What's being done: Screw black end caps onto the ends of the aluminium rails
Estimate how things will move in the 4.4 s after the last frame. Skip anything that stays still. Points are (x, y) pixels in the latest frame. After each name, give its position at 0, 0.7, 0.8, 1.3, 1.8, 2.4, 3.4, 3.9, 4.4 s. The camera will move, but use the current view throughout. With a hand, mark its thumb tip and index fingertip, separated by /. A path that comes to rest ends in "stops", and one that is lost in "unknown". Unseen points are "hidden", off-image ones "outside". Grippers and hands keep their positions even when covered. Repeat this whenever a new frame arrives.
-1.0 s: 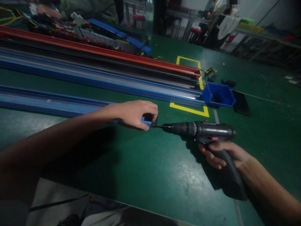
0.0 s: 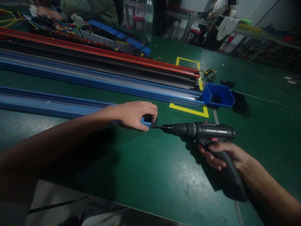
black cordless drill: (205, 133) (207, 132) (206, 132) (209, 133) (229, 122) (228, 121) (221, 126) (219, 126) (219, 127)
blue aluminium rail with black end cap: (71, 107) (59, 107) (57, 107) (31, 106) (74, 109) stops
left hand: (148, 128)/(151, 124) (148, 129)/(152, 123) (147, 129)/(154, 121) (147, 127)/(155, 109) (167, 133)/(174, 130) (177, 135)/(172, 136) (167, 97)/(164, 99) (168, 98)/(165, 102) (167, 100)/(164, 104)
right hand: (210, 148)/(203, 150) (209, 147)/(200, 149) (209, 147)/(199, 148) (211, 146)/(201, 146) (225, 134)/(216, 129) (226, 137)/(216, 131) (221, 142)/(208, 138) stops

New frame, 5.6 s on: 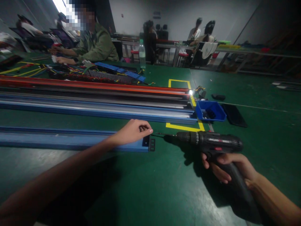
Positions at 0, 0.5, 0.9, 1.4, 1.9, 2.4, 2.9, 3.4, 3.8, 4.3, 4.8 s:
black cordless drill: (212, 143) (206, 138) (205, 138) (204, 138) (202, 138) stops
right hand: (218, 160)/(204, 159) (213, 155)/(201, 154) (213, 155)/(200, 154) (211, 154)/(199, 153) (209, 154)/(197, 154) (209, 154)/(197, 156) (206, 155)/(199, 160) (206, 155)/(199, 158) stops

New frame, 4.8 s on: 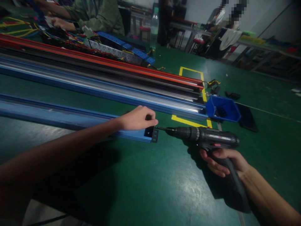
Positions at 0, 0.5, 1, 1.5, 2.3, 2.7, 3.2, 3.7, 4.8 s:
blue aluminium rail with black end cap: (74, 119) (74, 119) (74, 119) (74, 119) (66, 118) (71, 120) (78, 120) (77, 120) (67, 117)
left hand: (158, 122)/(150, 126) (158, 123)/(150, 126) (158, 123)/(151, 126) (158, 123)/(150, 126) (153, 143)/(157, 124) (150, 143)/(155, 125) (150, 143)/(149, 123) (150, 143)/(147, 125) (149, 143)/(154, 131)

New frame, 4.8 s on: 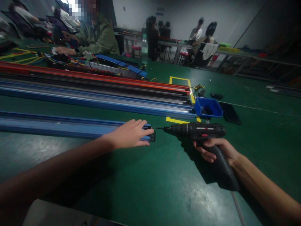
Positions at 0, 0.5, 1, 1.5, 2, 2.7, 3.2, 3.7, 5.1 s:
black cordless drill: (200, 131) (204, 134) (207, 138) stops
blue aluminium rail with black end cap: (74, 127) (80, 130) (84, 131) (87, 131) (87, 132) (87, 132) (86, 131) (82, 131) (82, 132)
left hand: (149, 143)/(152, 132) (149, 143)/(152, 133) (142, 141)/(153, 138) (141, 142)/(152, 139) (141, 143)/(153, 140) (141, 141)/(152, 139) (144, 141)/(154, 137) (146, 142)/(153, 137) (146, 142)/(153, 136)
right hand: (205, 145)/(196, 145) (208, 151)/(195, 147) (215, 155)/(202, 154) (215, 156)/(202, 155) (216, 156)/(204, 155) (215, 157)/(203, 155) (214, 156)/(200, 155) (209, 153)/(203, 157) (209, 153)/(202, 156)

